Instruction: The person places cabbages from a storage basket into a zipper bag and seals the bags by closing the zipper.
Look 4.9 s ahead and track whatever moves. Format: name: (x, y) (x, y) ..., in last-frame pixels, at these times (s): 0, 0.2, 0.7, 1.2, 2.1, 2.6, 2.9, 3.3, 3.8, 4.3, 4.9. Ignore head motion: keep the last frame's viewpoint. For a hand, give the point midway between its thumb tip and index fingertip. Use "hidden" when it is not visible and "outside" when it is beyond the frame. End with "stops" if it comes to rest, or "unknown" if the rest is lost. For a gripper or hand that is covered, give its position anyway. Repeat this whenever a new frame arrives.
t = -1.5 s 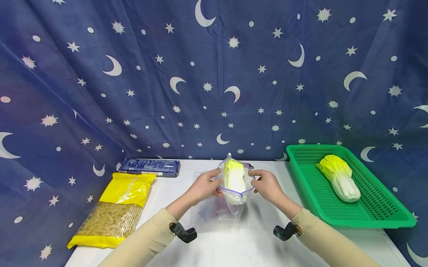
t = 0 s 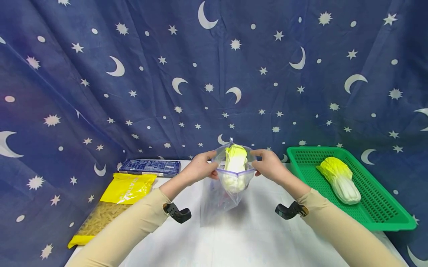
clear zipper bag with purple seal: (227, 184) (228, 182) (230, 173) (231, 166) (235, 167) (234, 170) (231, 170) (232, 171) (222, 165) (212, 170) (218, 179)
yellow and white napa cabbage: (235, 168) (235, 165) (236, 160) (236, 157) (233, 171) (230, 178) (227, 182) (227, 183) (215, 181) (197, 182) (199, 189)
left hand: (216, 158) (216, 155) (216, 147) (216, 141) (219, 141) (216, 139) (216, 142) (216, 142) (208, 136) (209, 140) (221, 154)
right hand: (252, 158) (251, 155) (252, 146) (253, 139) (253, 137) (253, 140) (251, 144) (248, 142) (243, 146) (235, 161) (243, 172)

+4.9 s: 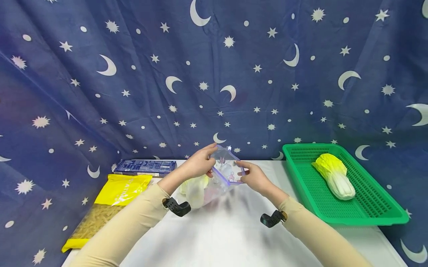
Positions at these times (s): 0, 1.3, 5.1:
clear zipper bag with purple seal: (214, 179) (217, 185) (219, 188)
left hand: (216, 153) (221, 166) (225, 173)
right hand: (239, 171) (243, 177) (330, 175)

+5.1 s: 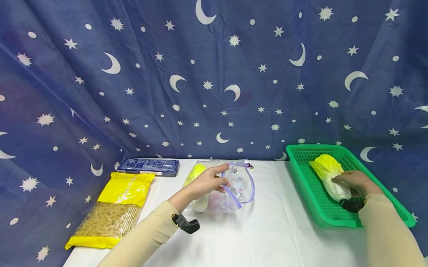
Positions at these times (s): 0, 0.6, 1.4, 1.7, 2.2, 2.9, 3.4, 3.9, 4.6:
yellow and white napa cabbage: (331, 177) (322, 185) (321, 185) (320, 184) (320, 185) (320, 185) (320, 185) (329, 174) (332, 158)
right hand: (334, 176) (326, 180) (326, 180) (326, 181) (327, 181) (325, 182) (326, 182) (334, 174) (337, 158)

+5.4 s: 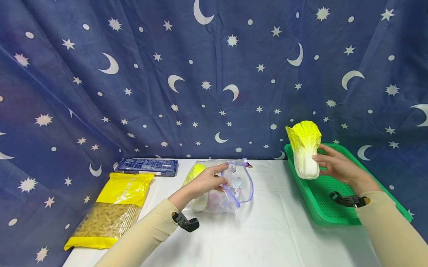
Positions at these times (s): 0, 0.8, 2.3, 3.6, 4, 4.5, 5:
yellow and white napa cabbage: (305, 149) (274, 160) (254, 187) (253, 187) (251, 183) (248, 184) (246, 181)
right hand: (311, 150) (282, 159) (259, 187) (250, 183) (248, 176) stops

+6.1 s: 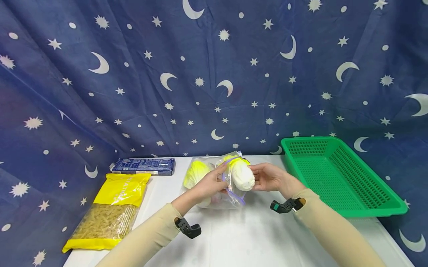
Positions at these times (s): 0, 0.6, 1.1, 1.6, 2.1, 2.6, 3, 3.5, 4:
clear zipper bag with purple seal: (217, 183) (219, 178) (219, 178) (219, 178) (220, 179) (222, 179) (221, 179) (221, 179) (221, 175)
yellow and white napa cabbage: (240, 174) (237, 174) (237, 173) (235, 174) (234, 177) (234, 178) (234, 178) (233, 178) (228, 173)
left hand: (228, 174) (229, 175) (229, 173) (230, 172) (228, 172) (228, 172) (228, 171) (227, 172) (220, 167)
right hand: (244, 170) (241, 173) (240, 175) (239, 174) (243, 173) (253, 175) (252, 181) (249, 182) (246, 173)

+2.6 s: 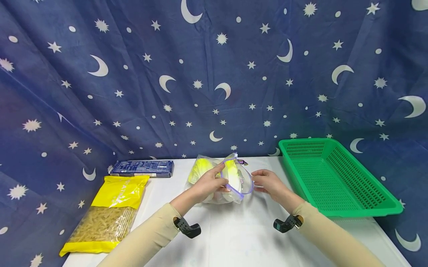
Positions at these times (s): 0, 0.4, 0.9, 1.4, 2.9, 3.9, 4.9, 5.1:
clear zipper bag with purple seal: (220, 180) (220, 180) (220, 180) (219, 177) (218, 164) (226, 166) stops
yellow and white napa cabbage: (202, 177) (202, 177) (203, 177) (203, 179) (212, 178) (223, 180) stops
yellow and white napa cabbage: (232, 179) (232, 179) (231, 179) (227, 174) (220, 161) (224, 164) (225, 167) (225, 168)
left hand: (226, 173) (226, 173) (225, 173) (218, 169) (204, 150) (208, 143) (211, 146) (211, 146)
right hand: (251, 176) (250, 182) (247, 183) (245, 174) (238, 148) (239, 137) stops

